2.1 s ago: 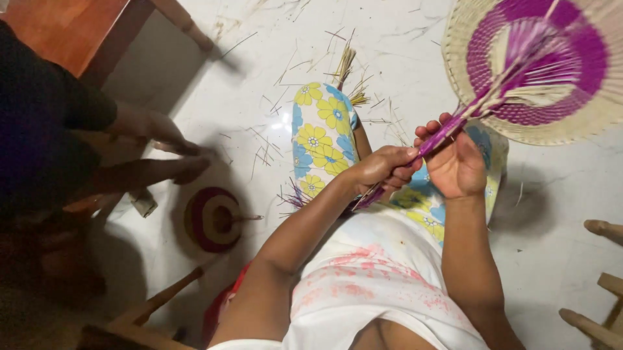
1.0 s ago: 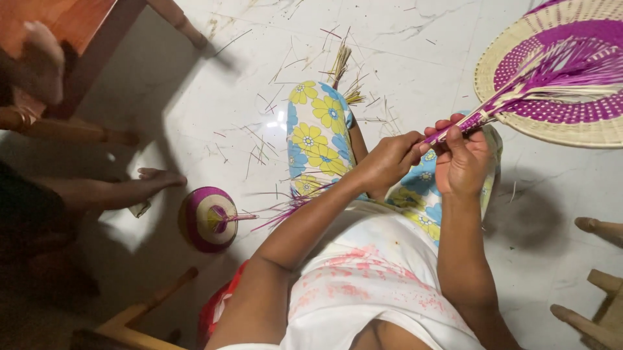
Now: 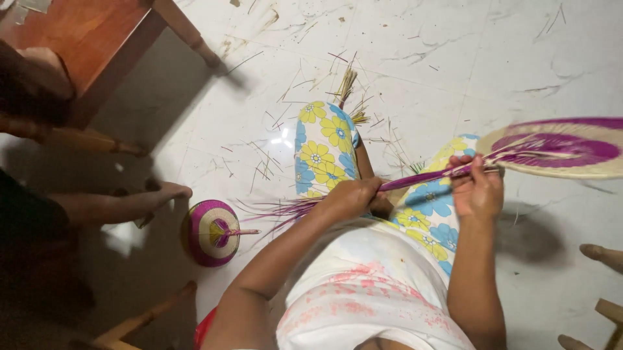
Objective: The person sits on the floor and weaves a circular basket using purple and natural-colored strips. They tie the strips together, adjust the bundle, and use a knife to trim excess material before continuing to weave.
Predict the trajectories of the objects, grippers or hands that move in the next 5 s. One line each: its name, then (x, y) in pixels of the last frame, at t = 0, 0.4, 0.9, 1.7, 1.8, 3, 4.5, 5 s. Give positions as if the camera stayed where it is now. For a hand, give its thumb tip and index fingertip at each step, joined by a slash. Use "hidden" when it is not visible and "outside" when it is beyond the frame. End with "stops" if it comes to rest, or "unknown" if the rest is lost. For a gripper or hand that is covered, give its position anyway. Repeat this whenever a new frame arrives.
purple and cream woven fan: (545, 151) (493, 154) (467, 142) (431, 140) stops
left hand: (384, 195)/(376, 193) (359, 163)/(341, 135) (354, 150)/(343, 124) (353, 143)/(345, 120) stops
right hand: (479, 158)/(477, 156) (423, 163)/(424, 162) (413, 165)/(412, 165) (407, 166)/(401, 170) stops

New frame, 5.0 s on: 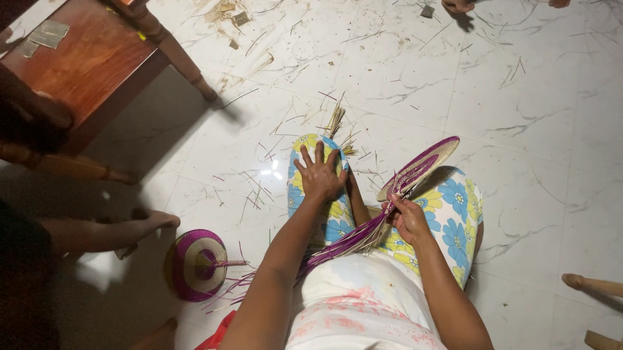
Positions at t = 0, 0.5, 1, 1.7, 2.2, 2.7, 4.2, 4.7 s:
purple and cream woven fan: (420, 170) (419, 170) (418, 170) (498, 150) (511, 114) (521, 120) (526, 227) (527, 222)
left hand: (344, 172)/(337, 152) (344, 172)/(337, 153) (344, 172)/(338, 152) (353, 169)/(344, 154) (397, 188)/(393, 175) (406, 188)/(410, 191) (309, 203)/(311, 189) (378, 198)/(384, 194)
right hand: (392, 194)/(388, 197) (392, 194)/(388, 197) (392, 194)/(388, 197) (434, 179)/(438, 180) (418, 160)/(430, 161) (440, 167)/(429, 161) (480, 189)/(468, 193) (497, 195)/(479, 194)

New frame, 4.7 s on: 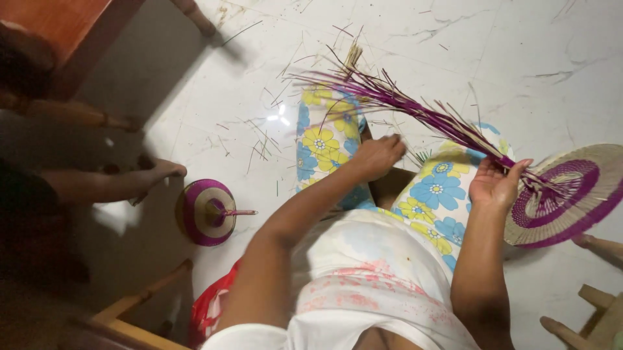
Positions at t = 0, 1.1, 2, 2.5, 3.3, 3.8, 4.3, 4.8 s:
purple and cream woven fan: (563, 192) (568, 170) (594, 117) (589, 64) (391, 77) (389, 128) (383, 149) (376, 152)
left hand: (393, 156)/(400, 152) (317, 33)/outside (436, 128)/(431, 120) (430, 145)/(430, 151) (337, 136)/(327, 140) (340, 157)/(328, 161) (334, 178)/(326, 181) (331, 185)/(314, 186)
right hand: (533, 161)/(510, 156) (517, 142)/(498, 148) (484, 116)/(487, 108) (480, 123)/(479, 110) (432, 173)/(454, 158) (471, 149)/(504, 142) (441, 144)/(481, 129) (433, 146)/(456, 134)

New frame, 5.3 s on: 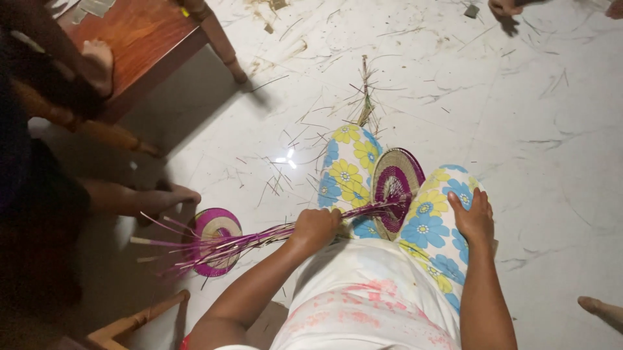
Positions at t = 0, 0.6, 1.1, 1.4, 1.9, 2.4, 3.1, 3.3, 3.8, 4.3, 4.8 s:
curved knife with wooden handle: hidden hidden hidden hidden hidden hidden (309, 53) (308, 83) (358, 118) (445, 100) (489, 104)
left hand: (332, 225)/(330, 222) (328, 216)/(330, 212) (326, 230)/(317, 211) (338, 218)/(331, 192) (336, 187)/(327, 169) (281, 83)/(234, 51) (294, 102)/(297, 117) (293, 128)/(294, 139) (282, 154)/(274, 141) (330, 75)/(335, 56) (404, 96)/(418, 97)
right hand: (448, 192)/(475, 190) (499, 245)/(479, 261) (485, 283)/(470, 295) unknown

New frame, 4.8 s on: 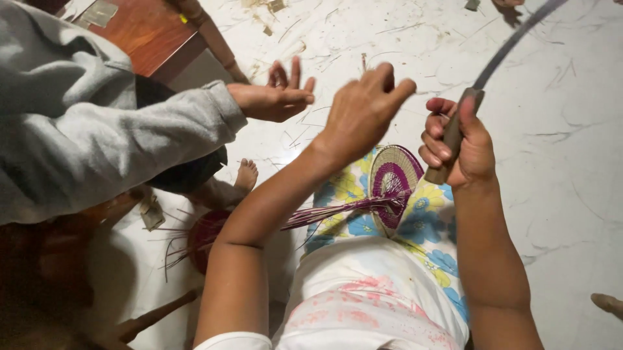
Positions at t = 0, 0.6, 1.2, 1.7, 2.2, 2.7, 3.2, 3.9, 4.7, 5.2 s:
curved knife with wooden handle: (474, 92) (512, 153) (504, 273) (518, 275) (422, 227) (376, 235) (371, 237) (375, 244) stops
left hand: (388, 88)/(402, 88) (412, 160)/(414, 162) (360, 182)/(359, 175) (355, 204)/(340, 205) (331, 219)/(324, 220) (327, 224)/(326, 222) (331, 226)/(329, 222) (335, 222)/(330, 226) (337, 221)/(330, 227) (323, 211)/(321, 215)
right hand: (467, 100)/(431, 105) (472, 168)/(480, 171) (486, 274)/(487, 279) (500, 259)/(503, 280) (428, 237)/(421, 226) (377, 236)/(364, 218) (370, 240)/(359, 224) (372, 244)/(357, 230) (372, 246)/(355, 233) (376, 248)/(360, 235)

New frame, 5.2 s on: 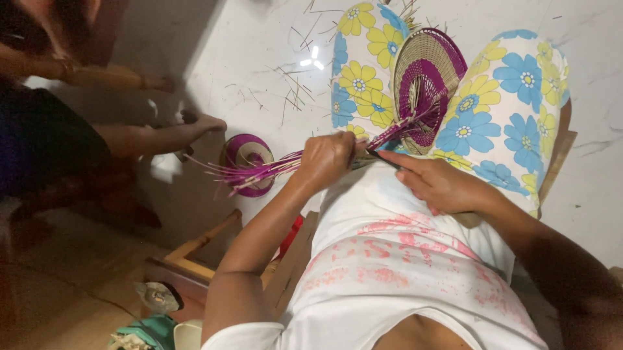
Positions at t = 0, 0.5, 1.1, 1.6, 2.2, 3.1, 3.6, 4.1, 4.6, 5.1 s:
purple and cream woven fan: (425, 90) (419, 92) (434, 85) (371, 147) (371, 171) (361, 149) (359, 118) (365, 123) (356, 110) (331, 112)
curved knife with wooden handle: (407, 173) (586, 143) (550, 120) outside (501, 98) (507, 120) (511, 132) (506, 137) (576, 91) (516, 149)
bunch of purple strip ends: (268, 170) (286, 109) outside stops
right hand: (407, 175)/(388, 159) (606, 137)/(555, 130) (535, 127)/(525, 113) outside/(618, 115) (506, 112)/(524, 51) unknown

